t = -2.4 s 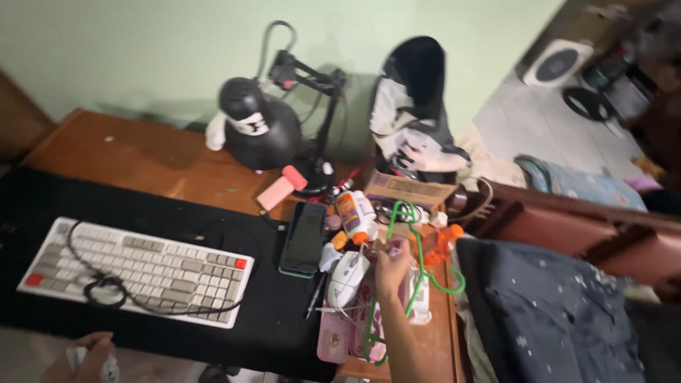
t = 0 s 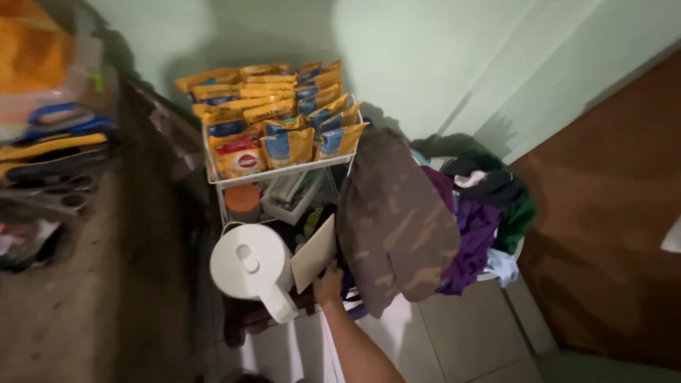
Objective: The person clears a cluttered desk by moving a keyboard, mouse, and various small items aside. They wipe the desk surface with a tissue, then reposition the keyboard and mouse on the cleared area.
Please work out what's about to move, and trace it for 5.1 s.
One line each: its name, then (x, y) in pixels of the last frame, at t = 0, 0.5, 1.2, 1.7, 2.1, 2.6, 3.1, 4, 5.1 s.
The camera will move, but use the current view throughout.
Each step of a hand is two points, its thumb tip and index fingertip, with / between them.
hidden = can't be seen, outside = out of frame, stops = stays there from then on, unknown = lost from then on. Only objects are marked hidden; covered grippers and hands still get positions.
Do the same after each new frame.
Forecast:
right hand: (314, 273)/(325, 257) (308, 279)/(324, 256) outside unknown

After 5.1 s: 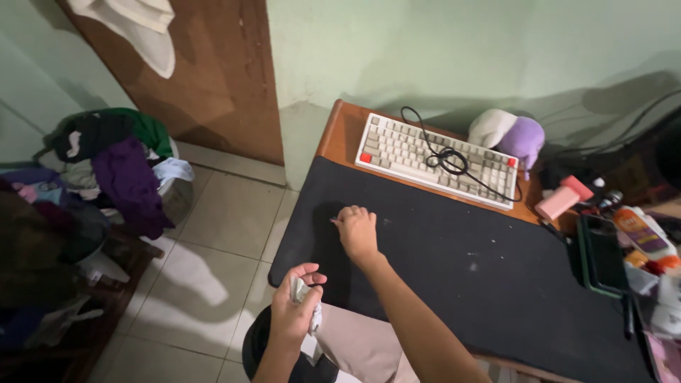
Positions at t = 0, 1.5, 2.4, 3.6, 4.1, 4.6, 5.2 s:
large black desk mat: (458, 271) (458, 271) (440, 263) (446, 275) (440, 271) (412, 265) (444, 276)
crumpled white tissue: (308, 301) outside (471, 355) (454, 357) (318, 299) (298, 297) (341, 277)
smartphone in green case: (602, 253) (602, 253) (602, 253) (627, 246) (641, 259) stops
left hand: (319, 290)/(316, 269) outside/(651, 376) (473, 330)/(462, 332) (454, 326)/(449, 338) (326, 281)/(310, 285) (310, 272)/(299, 285) (364, 256)/(345, 267)
right hand: (335, 220)/(340, 219) outside (675, 345)/outside (629, 284)/(670, 267) (629, 377)/outside (653, 316)/(662, 306) (645, 359)/(679, 371)

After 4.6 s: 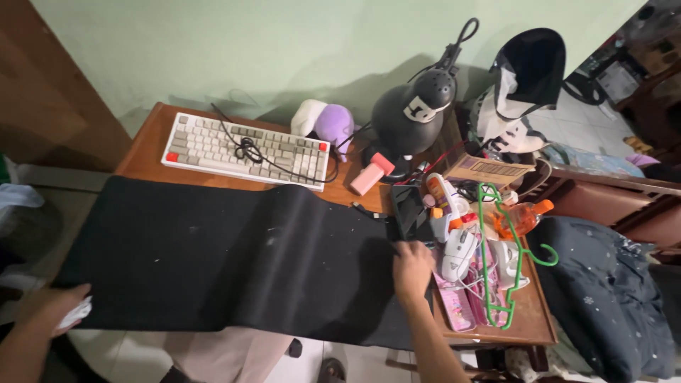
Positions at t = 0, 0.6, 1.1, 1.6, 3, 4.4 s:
large black desk mat: (247, 259) (266, 261) (298, 260) (303, 260) outside outside
crumpled white tissue: (75, 313) (99, 279) (266, 284) (234, 294) hidden outside
left hand: (90, 283)/(80, 300) (129, 253)/(113, 269) (302, 279)/(265, 275) (260, 266)/(246, 263) outside outside
right hand: (399, 256)/(405, 245) (406, 295)/(430, 298) (401, 271)/(426, 272) (407, 243)/(400, 231) outside/(316, 378) outside

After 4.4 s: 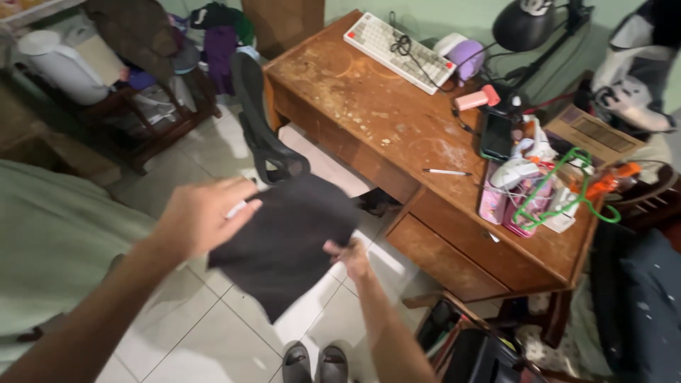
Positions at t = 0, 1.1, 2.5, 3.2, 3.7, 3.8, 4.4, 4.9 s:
large black desk mat: (285, 239) (299, 126) (353, 122) (352, 120) (356, 122) (357, 123) (365, 125) (365, 125)
crumpled white tissue: (235, 209) (219, 2) (246, 74) (238, 85) (242, 83) (241, 85) (265, 57) (322, 46)
left hand: (259, 210)/(253, 201) outside (255, 60)/(246, 66) (259, 77)/(247, 70) (257, 73)/(248, 72) (257, 74)/(248, 70) (274, 50)/(266, 49) (332, 34)/(328, 35)
right hand: (323, 250)/(324, 243) (371, 188)/(368, 195) (389, 82)/(399, 79) (474, 176)/(494, 184) (488, 175)/(497, 181) (489, 175)/(498, 180) (448, 124)/(458, 123) (428, 92)/(432, 98)

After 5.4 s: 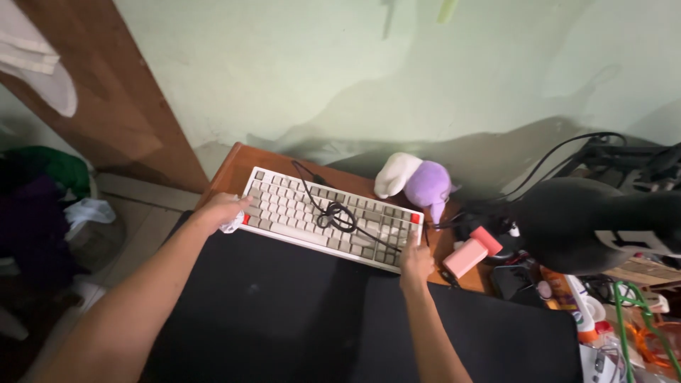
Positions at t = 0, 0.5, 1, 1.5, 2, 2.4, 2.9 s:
white keyboard with black cable: (331, 220) (297, 281) (281, 323) (277, 328) (272, 333) stops
large black desk mat: (356, 324) (356, 324) (356, 324) (356, 324) (356, 324) (339, 336) (336, 335)
crumpled white tissue: (232, 220) (170, 293) (150, 335) (150, 343) (137, 319) (145, 317) (134, 326)
left hand: (251, 199)/(245, 207) (191, 260)/(197, 267) (172, 299)/(179, 304) (175, 303)/(175, 302) (151, 284)/(138, 275) (158, 285)/(143, 285) (145, 283)/(140, 285)
right hand: (414, 232)/(418, 248) (399, 297)/(397, 312) (379, 346)/(384, 359) (370, 358)/(387, 361) (415, 361)/(452, 349) outside outside/(495, 380)

